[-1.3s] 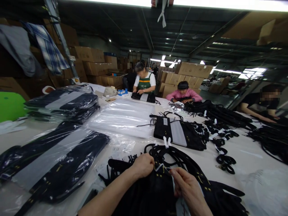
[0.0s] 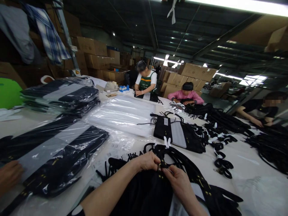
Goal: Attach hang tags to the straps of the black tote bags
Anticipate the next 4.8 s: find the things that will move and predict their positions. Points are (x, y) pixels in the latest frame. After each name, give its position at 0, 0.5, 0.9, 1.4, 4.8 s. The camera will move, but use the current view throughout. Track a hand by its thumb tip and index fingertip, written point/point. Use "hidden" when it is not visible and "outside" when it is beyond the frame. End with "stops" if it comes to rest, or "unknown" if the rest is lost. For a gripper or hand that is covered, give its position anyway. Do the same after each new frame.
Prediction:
white hang tag with string: hidden (173, 204) (175, 202) (161, 193) hidden
left hand: (162, 172)/(164, 172) (159, 169)/(159, 169) (154, 167)/(154, 167) (155, 189)/(154, 188) (117, 132)/(116, 135)
right hand: (164, 166)/(169, 176) (162, 171)/(168, 179) (164, 179)/(167, 177) (160, 192)/(159, 189) (128, 169)/(127, 163)

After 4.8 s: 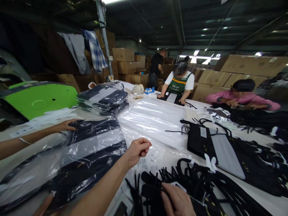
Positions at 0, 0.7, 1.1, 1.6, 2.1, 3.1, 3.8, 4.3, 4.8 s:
white hang tag with string: (151, 161) hidden hidden hidden hidden outside outside outside outside

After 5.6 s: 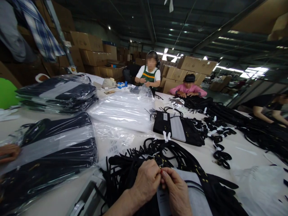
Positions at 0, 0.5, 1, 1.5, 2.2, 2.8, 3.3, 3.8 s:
white hang tag with string: (163, 200) (162, 200) (161, 204) (160, 198) (161, 198) (160, 200) (159, 201) (157, 193)
left hand: (157, 172)/(159, 179) (160, 176)/(161, 182) (159, 173)/(159, 180) (153, 164)/(155, 153) (157, 169)/(161, 173) (157, 170)/(158, 177) (157, 171)/(158, 181) (152, 174)/(160, 176)
right hand: (162, 172)/(160, 172) (165, 169)/(165, 167) (162, 172)/(160, 171) (164, 169)/(162, 171) (165, 169)/(162, 170) (162, 170)/(160, 173) (159, 170)/(158, 177) (158, 186)/(164, 171)

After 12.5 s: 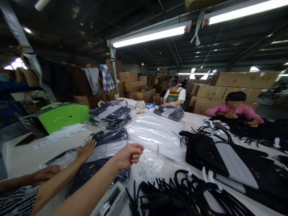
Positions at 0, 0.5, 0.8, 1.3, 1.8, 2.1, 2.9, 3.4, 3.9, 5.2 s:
white hang tag with string: (158, 150) hidden hidden hidden hidden hidden outside outside outside outside

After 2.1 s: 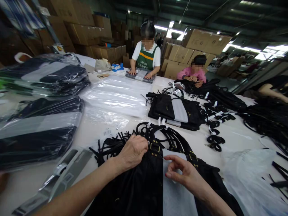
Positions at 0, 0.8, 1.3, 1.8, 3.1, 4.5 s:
white hang tag with string: hidden (166, 174) (174, 182) (172, 181) (167, 180) (164, 178)
left hand: (145, 148)/(147, 152) (154, 156)/(156, 159) (154, 157)/(156, 161) (157, 156)/(156, 162) (156, 158)/(159, 161) (155, 157)/(157, 159)
right hand: (166, 171)/(163, 160) (170, 178)/(164, 162) (170, 165)/(167, 159) (171, 164)/(170, 167) (163, 162)/(161, 161) (161, 157)/(159, 159)

